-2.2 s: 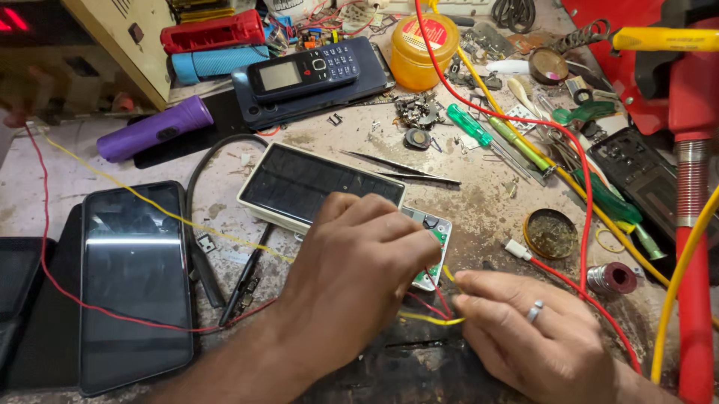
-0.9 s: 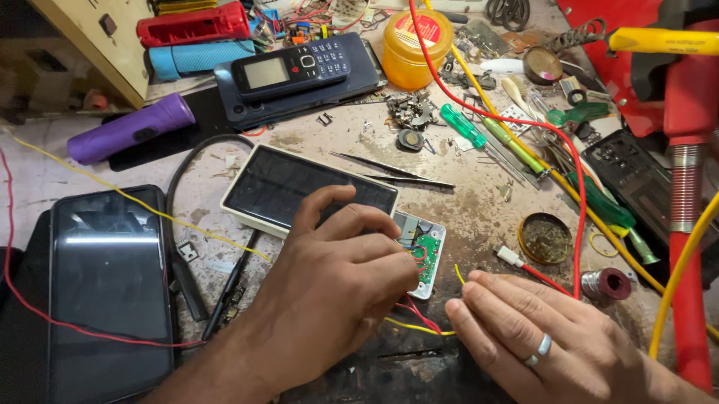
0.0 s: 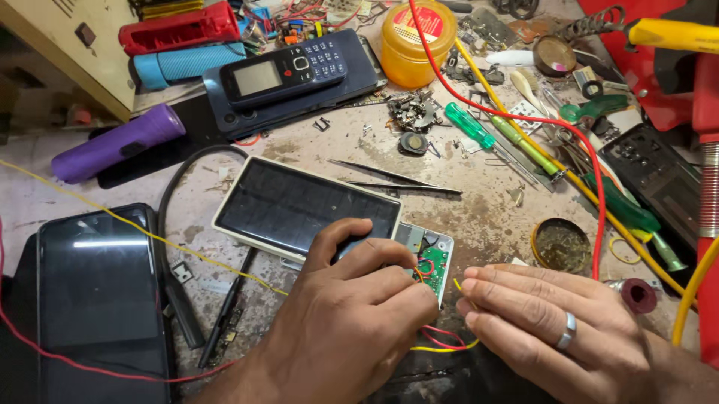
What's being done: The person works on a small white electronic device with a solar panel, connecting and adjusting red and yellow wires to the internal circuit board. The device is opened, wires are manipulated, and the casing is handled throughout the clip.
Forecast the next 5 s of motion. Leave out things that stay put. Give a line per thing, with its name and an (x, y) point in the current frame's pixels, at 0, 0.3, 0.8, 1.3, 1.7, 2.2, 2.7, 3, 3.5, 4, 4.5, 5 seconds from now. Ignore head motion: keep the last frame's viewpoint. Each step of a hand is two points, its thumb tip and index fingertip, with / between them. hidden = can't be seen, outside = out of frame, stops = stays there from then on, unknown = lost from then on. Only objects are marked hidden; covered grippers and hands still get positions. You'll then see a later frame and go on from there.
thin red wire: (445, 334) (446, 325) (440, 293) (437, 286) (435, 284) (436, 284) (438, 301) (448, 310) (447, 308) (449, 308) (451, 310) (438, 303)
thin yellow wire: (440, 350) (444, 342) (437, 304) (434, 299) (432, 295) (434, 299) (434, 353) (444, 339) (447, 343) (451, 340) (459, 312) (448, 283)
left hand: (415, 324)/(419, 315) (414, 325)/(422, 310) (414, 312)/(427, 286) (408, 307)/(427, 275) (408, 305)/(422, 274) (411, 300)/(424, 273) (407, 302)/(424, 269) (420, 299)/(438, 274) (417, 299)/(432, 269) (409, 305)/(434, 271) (420, 290)/(438, 268) (390, 304)/(412, 266)
right hand: (494, 344)/(481, 307) (483, 321)/(477, 297) (451, 273)/(459, 260) (455, 265)/(460, 255) (454, 264)/(457, 254) (456, 262)/(459, 255) (467, 320)/(471, 312) (466, 317)/(488, 309) (472, 314)/(479, 305) (473, 310)/(479, 302) (480, 288)/(486, 278) (463, 257)/(461, 246)

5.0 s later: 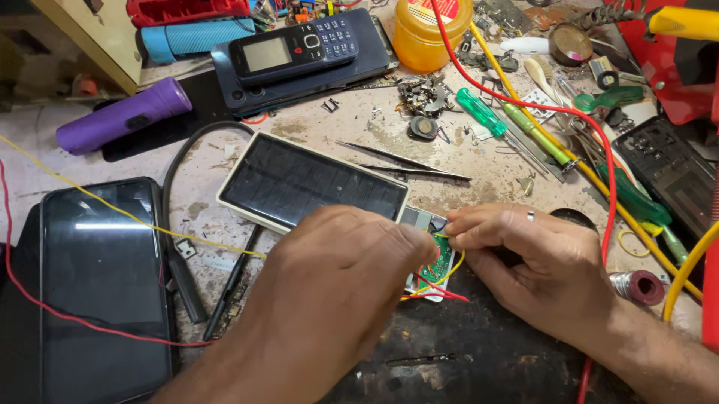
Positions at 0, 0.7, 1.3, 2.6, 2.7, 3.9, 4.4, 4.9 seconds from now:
thin red wire: (440, 290) (410, 278) (420, 295) (430, 296) (431, 296) (439, 283) (445, 280) (450, 277)
thin yellow wire: (449, 274) (442, 272) (439, 272) (435, 272) (435, 272) (426, 273) (428, 273) (433, 272)
left hand: (392, 290)/(416, 252) (384, 255)/(393, 225) (390, 274)/(405, 248) (382, 296)/(412, 267) (379, 301)/(411, 267) (398, 263)/(416, 224) (402, 264)/(423, 220) (412, 264)/(430, 226)
right hand: (466, 248)/(465, 236) (458, 249)/(463, 237) (461, 240)/(462, 230) (456, 246)/(457, 236) (455, 247)/(457, 236) (444, 246)/(448, 239) (445, 248)/(452, 236) (456, 248)/(457, 237)

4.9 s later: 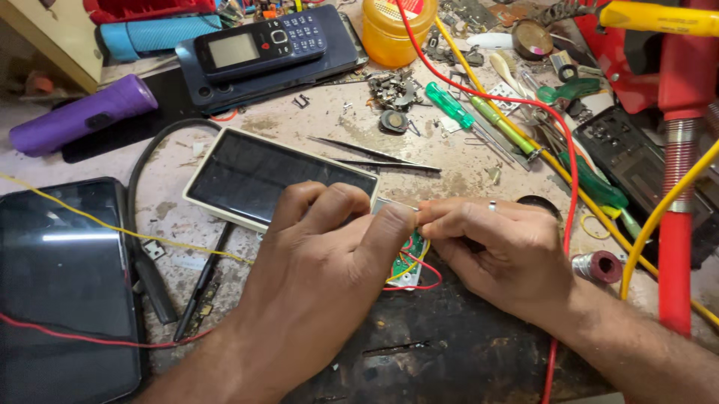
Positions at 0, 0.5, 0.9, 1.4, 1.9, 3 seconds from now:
thin red wire: (427, 267) (428, 268) (429, 280) stops
left hand: (390, 256)/(406, 218) (388, 255)/(405, 207) (387, 255)/(409, 217) (390, 265)/(412, 231) (393, 262)/(411, 229) (386, 253)/(409, 224)

